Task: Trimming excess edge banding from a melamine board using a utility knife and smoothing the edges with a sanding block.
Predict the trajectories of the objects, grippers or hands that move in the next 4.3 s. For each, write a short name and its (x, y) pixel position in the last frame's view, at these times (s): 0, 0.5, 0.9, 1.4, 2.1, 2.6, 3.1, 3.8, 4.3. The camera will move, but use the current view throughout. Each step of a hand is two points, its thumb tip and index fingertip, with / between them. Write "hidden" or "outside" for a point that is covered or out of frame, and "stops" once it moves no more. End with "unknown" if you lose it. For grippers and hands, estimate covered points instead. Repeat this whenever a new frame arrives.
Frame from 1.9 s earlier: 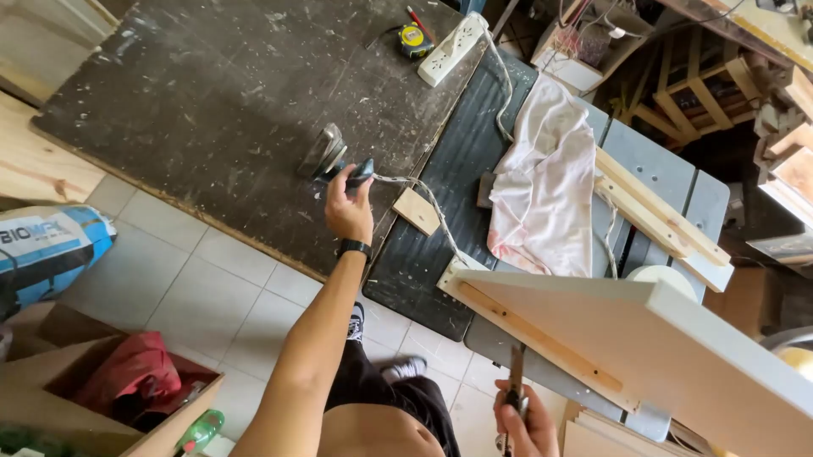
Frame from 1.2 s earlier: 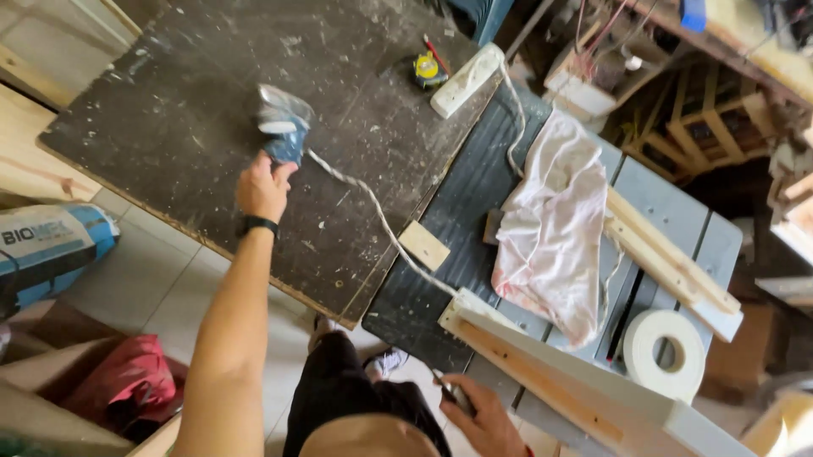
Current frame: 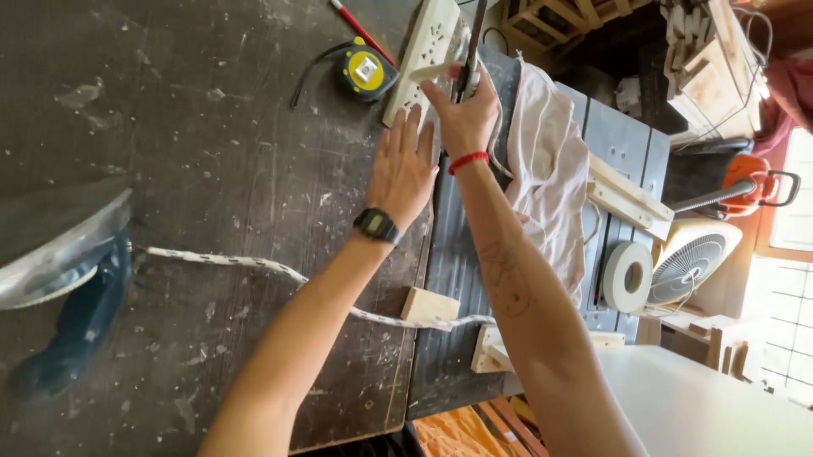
metal utility knife: (469, 70) (529, 10) (476, 152) (504, 454) outside outside outside outside outside
white power plug on braided cord: (432, 72) (484, 22) (464, 126) (421, 172) stops
left hand: (434, 164)/(430, 119) (435, 152)/(429, 98) (428, 135)/(434, 102) (480, 270)/(489, 237) outside outside outside outside outside
right hand: (426, 83)/(447, 74) (486, 5)/(497, 19) (445, 147)/(458, 154) (510, 450)/(494, 447) outside outside outside outside outside

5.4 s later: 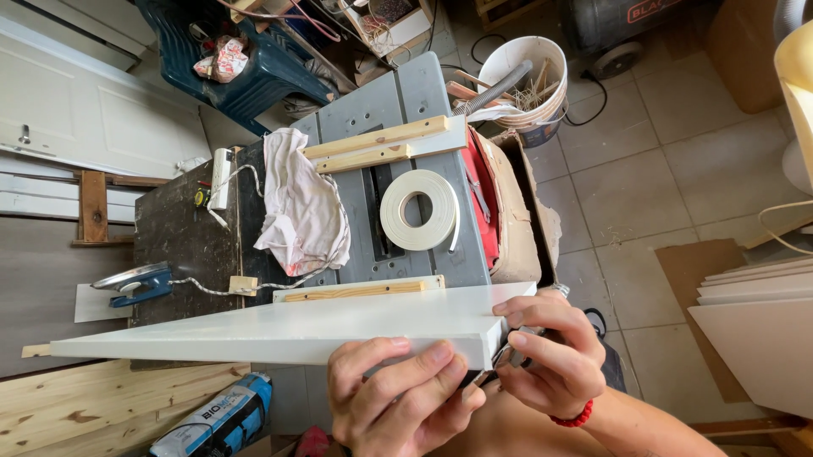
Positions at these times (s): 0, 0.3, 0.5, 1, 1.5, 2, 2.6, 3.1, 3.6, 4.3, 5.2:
metal utility knife: (508, 353) (509, 354) (509, 355) (523, 369) (514, 381) (515, 382) (514, 374) (514, 354) (540, 353) (514, 378) (525, 421)
left hand: (478, 389)/(461, 362) (478, 386)/(460, 364) (482, 383)/(458, 363) (498, 396)/(463, 374) (488, 415)/(461, 378) (490, 415)/(463, 382) (488, 402)/(464, 391) (491, 383)/(461, 374) (489, 396)/(457, 372) (487, 424)/(459, 386) (489, 425)/(496, 414)
right hand: (506, 355)/(520, 342) (507, 353)/(521, 340) (508, 359)/(522, 341) (528, 381)/(523, 346) (522, 392)/(515, 357) (522, 393)/(515, 357) (520, 386)/(515, 352) (513, 363)/(511, 328) (545, 365)/(540, 330) (519, 382)/(516, 350) (542, 424)/(512, 392)

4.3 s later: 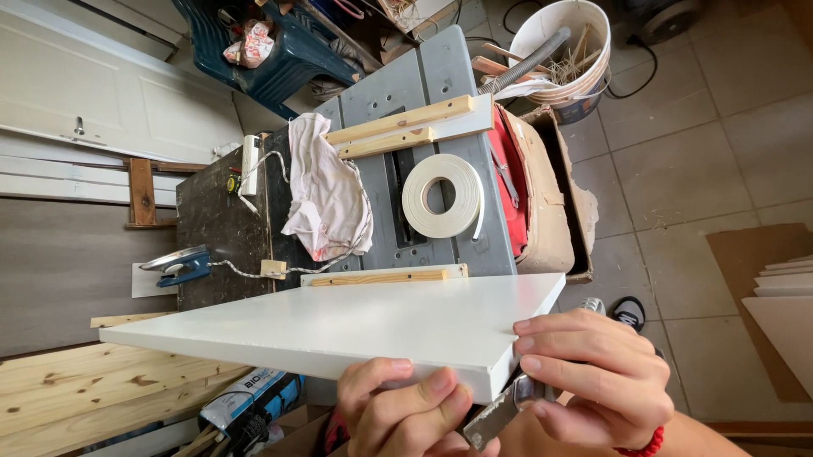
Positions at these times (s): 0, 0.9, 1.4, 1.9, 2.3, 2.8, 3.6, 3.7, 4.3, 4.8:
metal utility knife: (523, 391) (533, 438) (530, 454) outside (496, 444) (490, 441) (499, 427) (498, 425) (515, 399) (522, 366)
left hand: (488, 443)/(462, 397) (490, 445)/(500, 431) (479, 455)/outside outside/(457, 438) outside/(446, 444) (397, 445)/outside (394, 425)/(424, 438) (396, 423)/(423, 438) (449, 437)/(461, 361) (491, 403)/(460, 338)
right hand: (528, 396)/(527, 361) (551, 445)/(521, 406) outside/(522, 423) (515, 450)/(518, 428) (509, 453)/(509, 423) (480, 445)/(496, 431) (493, 434)/(501, 424) (500, 444)/(497, 422) (518, 416)/(526, 369) (524, 378)/(527, 340)

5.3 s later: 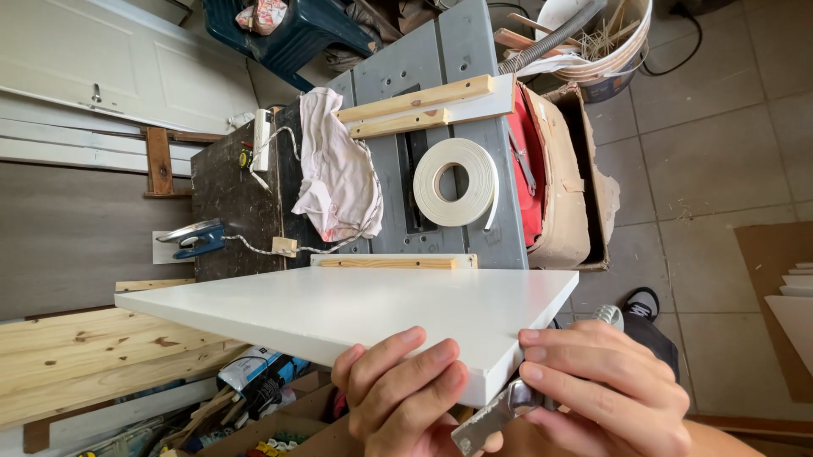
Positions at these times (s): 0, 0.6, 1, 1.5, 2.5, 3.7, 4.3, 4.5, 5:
left hand: (483, 428)/(463, 373) (467, 413)/(459, 371) (435, 424)/(457, 364) (474, 430)/(460, 370) (474, 409)/(457, 379) (447, 394)/(458, 378) (453, 383)/(460, 382) (454, 382)/(459, 378) (455, 395)/(461, 379)

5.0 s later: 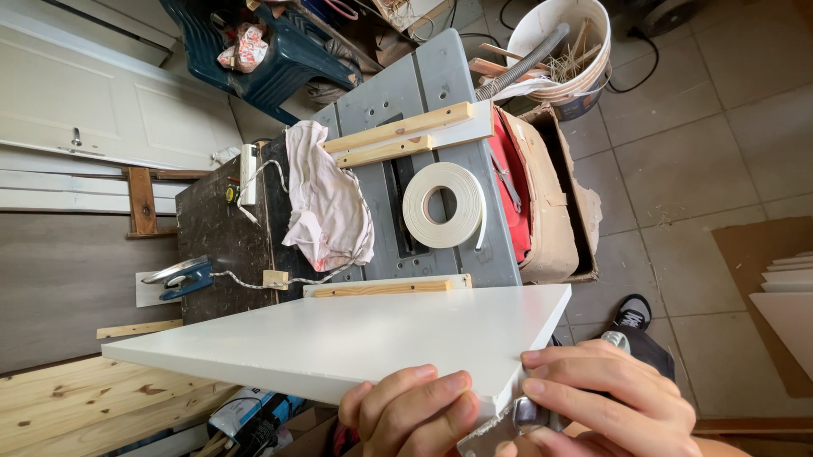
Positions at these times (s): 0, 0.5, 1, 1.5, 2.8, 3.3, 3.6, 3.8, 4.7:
metal utility knife: (526, 411) (531, 417) (531, 417) (532, 421) (702, 324) hidden hidden hidden (112, 413)
left hand: (464, 421)/(469, 403) (463, 413)/(470, 403) (465, 436)/(478, 411) (465, 431)/(475, 410) (511, 419)/(524, 425) (384, 448)/(336, 448) outside/(277, 456) outside (107, 408)/(102, 353)
right hand: (528, 425)/(530, 382) (528, 427)/(534, 388) (534, 432)/(535, 388) (530, 433)/(535, 390) (704, 321)/(697, 305) unknown

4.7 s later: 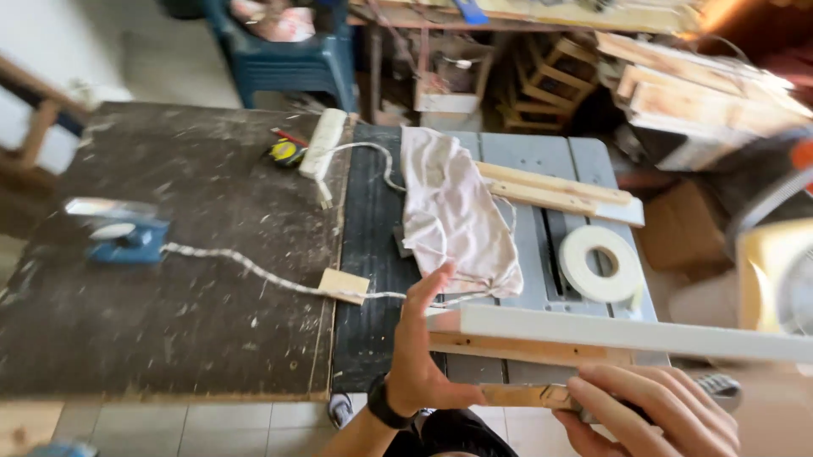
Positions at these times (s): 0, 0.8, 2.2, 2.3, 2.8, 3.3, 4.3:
metal utility knife: (578, 397) (486, 402) (490, 393) (487, 386) (482, 377) (479, 358) (539, 374)
left hand: (486, 398)/(443, 281) (422, 338)/(483, 308) (425, 321)/(476, 298) (426, 328)/(478, 299) (426, 330)/(480, 299) (429, 318)/(478, 298) (444, 336)/(476, 295)
right hand: (558, 393)/(571, 377) (451, 428)/(477, 374) (448, 413)/(474, 367) (449, 396)/(472, 362) (451, 379)/(475, 354) (456, 366)/(477, 341) (532, 392)/(565, 343)

